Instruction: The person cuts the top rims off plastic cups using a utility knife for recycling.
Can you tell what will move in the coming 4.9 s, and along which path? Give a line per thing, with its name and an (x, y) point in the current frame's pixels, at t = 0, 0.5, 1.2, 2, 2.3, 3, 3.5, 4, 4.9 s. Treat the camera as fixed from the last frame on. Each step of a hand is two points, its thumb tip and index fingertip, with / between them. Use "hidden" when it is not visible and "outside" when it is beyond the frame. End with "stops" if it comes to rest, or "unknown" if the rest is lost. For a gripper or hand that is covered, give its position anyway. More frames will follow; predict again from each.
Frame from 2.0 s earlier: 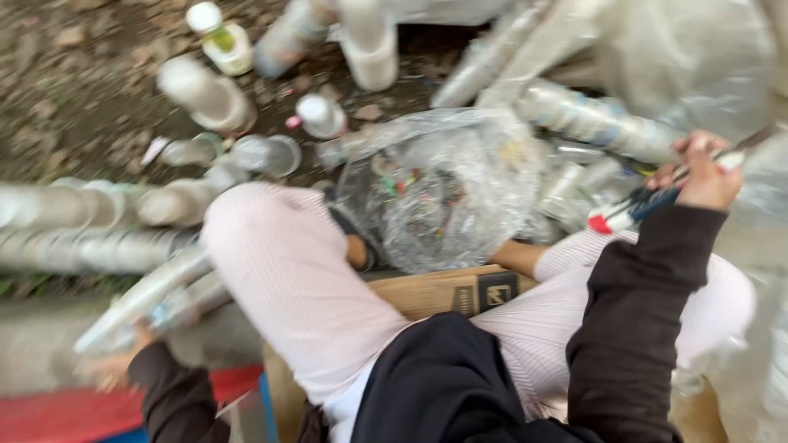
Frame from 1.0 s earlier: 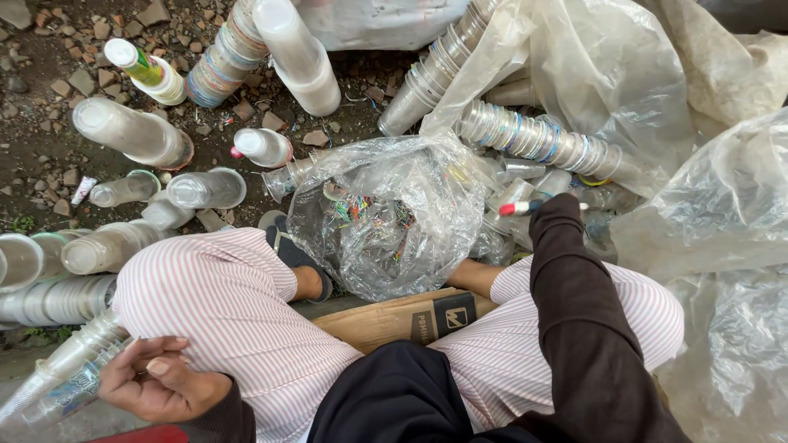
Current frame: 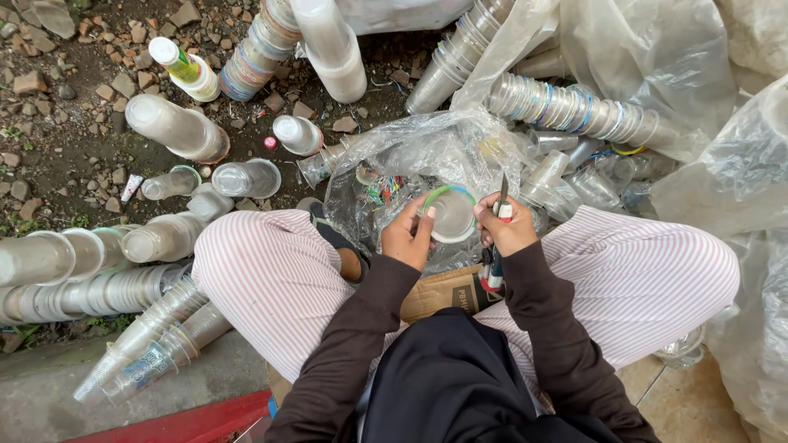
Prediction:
utility knife with red, white and black handle: (499, 236) (479, 236) (483, 240) (468, 263) (450, 255) (445, 245) (442, 249) (450, 246) (448, 246)
clear plastic cup with green and blue rim: (449, 214) (435, 205) (440, 200) (418, 210) (410, 211) (406, 220) (400, 214) (407, 216) (408, 215)
left hand: (430, 215)/(433, 194) (433, 219)/(413, 195) (430, 214)/(411, 214) (429, 222)/(428, 223) (415, 226)/(419, 220) (412, 237)/(415, 236) (409, 228)/(411, 226) (421, 232)/(414, 232) (421, 232)/(416, 231)
right hand: (478, 208)/(479, 210) (463, 206)/(465, 211) (461, 211)/(469, 206) (461, 219)/(461, 211) (435, 246)/(436, 237) (429, 226)/(429, 221) (432, 240)/(428, 222) (440, 235)/(435, 207) (441, 229)/(429, 215)

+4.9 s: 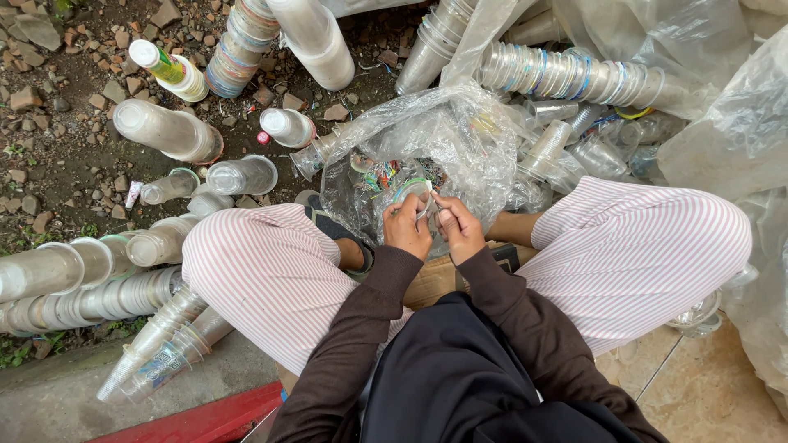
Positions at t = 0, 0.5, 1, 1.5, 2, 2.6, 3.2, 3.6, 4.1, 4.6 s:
left hand: (428, 214)/(422, 214) (429, 224)/(426, 225) (437, 235)/(435, 236) (430, 220)/(430, 218) (421, 221)/(423, 212) (419, 228)/(426, 210) (438, 223)/(428, 223) (429, 223)/(429, 221) stops
right hand: (446, 210)/(433, 196) (437, 224)/(434, 195) (447, 209)/(438, 182) (449, 222)/(439, 196) (447, 220)/(440, 190) (446, 220)/(438, 195) (457, 205)/(448, 202) (446, 221)/(443, 207) (446, 217)/(441, 206) (454, 217)/(444, 197)

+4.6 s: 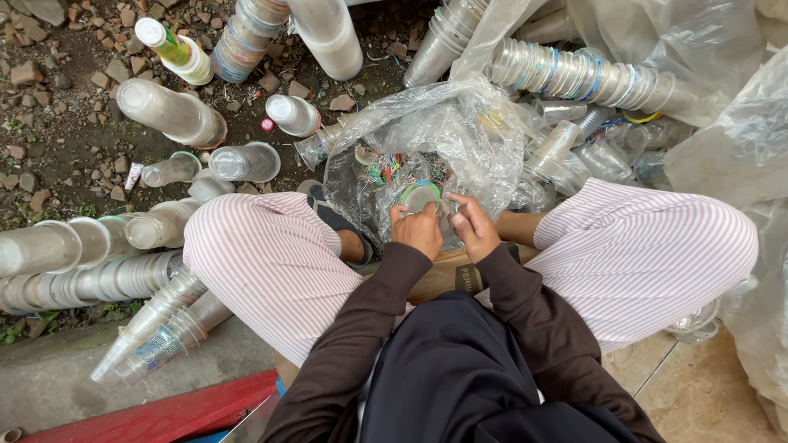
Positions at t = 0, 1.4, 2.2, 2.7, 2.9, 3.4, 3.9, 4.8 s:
right hand: (458, 214)/(449, 194) (447, 222)/(438, 192) (452, 217)/(447, 192) (449, 224)/(441, 194) (447, 221)/(439, 195) (454, 206)/(449, 200) (449, 226)/(453, 218) (455, 202)/(458, 204)

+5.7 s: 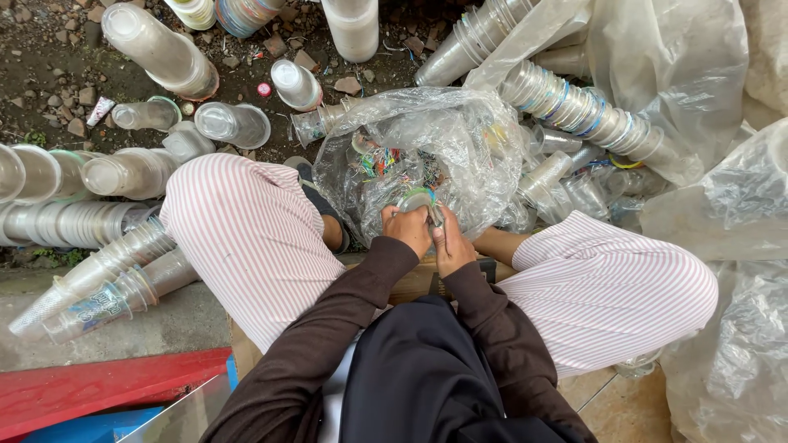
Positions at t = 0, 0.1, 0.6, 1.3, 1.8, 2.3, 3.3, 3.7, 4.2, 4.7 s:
utility knife with red, white and black handle: (443, 234) (442, 232) (446, 231) (466, 237) (456, 233) (459, 234) (464, 227) (460, 232) (460, 234) (465, 242)
clear plastic cup with green and blue rim: (416, 203) (416, 203) (420, 202) (433, 216) (423, 205) (423, 202) (430, 220) (415, 201) (423, 206) (431, 216)
left hand: (424, 224)/(424, 226) (426, 223)/(426, 226) (427, 225)/(433, 217) (441, 239)/(442, 234) (438, 227)/(432, 223) (431, 225)/(432, 225) (435, 244)/(438, 239) (425, 223)/(427, 223) (426, 228)/(432, 227) (452, 233)/(440, 232)
right hand: (437, 227)/(439, 203) (437, 225)/(435, 205) (445, 220)/(439, 204) (468, 206)/(452, 195) (445, 233)/(450, 225) (451, 226)/(450, 224) (460, 203)/(457, 208) (453, 222)/(445, 220) (454, 220)/(448, 220) (469, 208)/(457, 196)

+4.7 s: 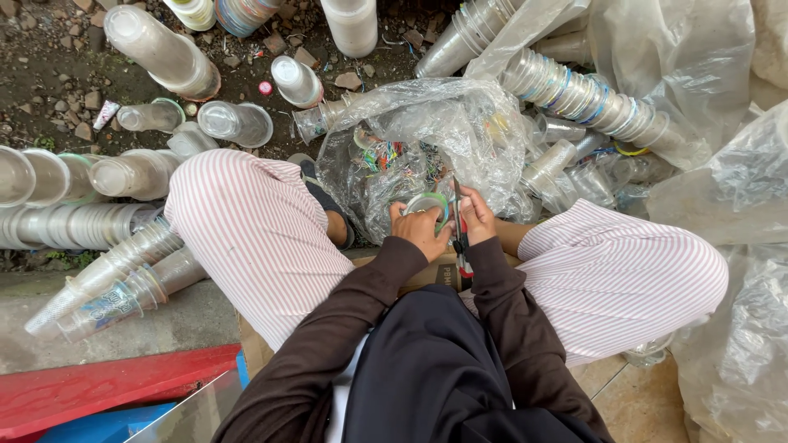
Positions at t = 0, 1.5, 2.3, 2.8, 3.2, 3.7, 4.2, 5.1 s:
utility knife with red, white and black handle: (461, 234) (475, 222) (445, 229) (450, 228) (447, 228) (449, 227) (450, 232) (440, 233)
clear plastic cup with green and blue rim: (426, 209) (423, 210) (408, 197) (408, 191) (409, 194) (407, 192) (415, 200) (403, 196)
left hand: (447, 225)/(436, 225) (425, 237)/(430, 231) (419, 220)/(419, 216) (408, 218)/(420, 207) (411, 214)/(421, 207) (406, 217)/(417, 212) (417, 227)/(421, 223) (417, 217)/(412, 218)
right hand: (464, 200)/(452, 189) (480, 193)/(476, 178) (430, 221)/(433, 197) (440, 211)/(440, 185) (437, 217)/(438, 194) (441, 216)/(444, 194) (450, 206)/(444, 202) (431, 221)/(425, 218)

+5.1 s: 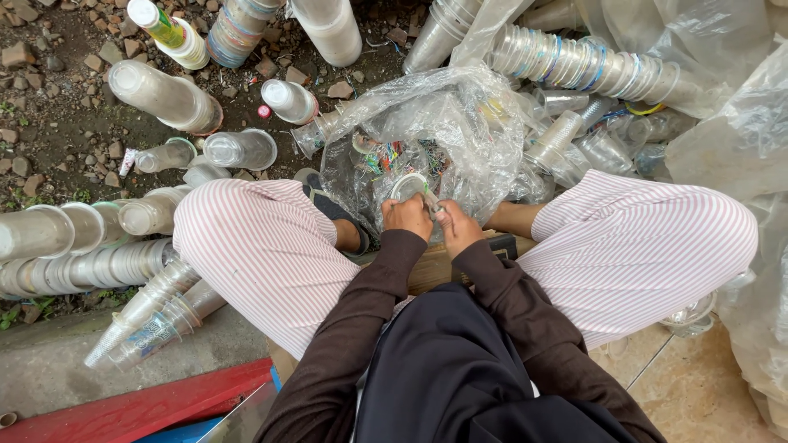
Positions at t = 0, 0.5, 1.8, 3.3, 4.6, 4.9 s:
left hand: (426, 210)/(422, 212) (430, 223)/(432, 224) (415, 200)/(412, 211) (408, 209)/(410, 211) (412, 212)/(412, 211) (411, 215)/(414, 215)
right hand: (439, 211)/(434, 210) (443, 195)/(444, 199) (430, 220)/(427, 197) (435, 210)/(435, 199) stops

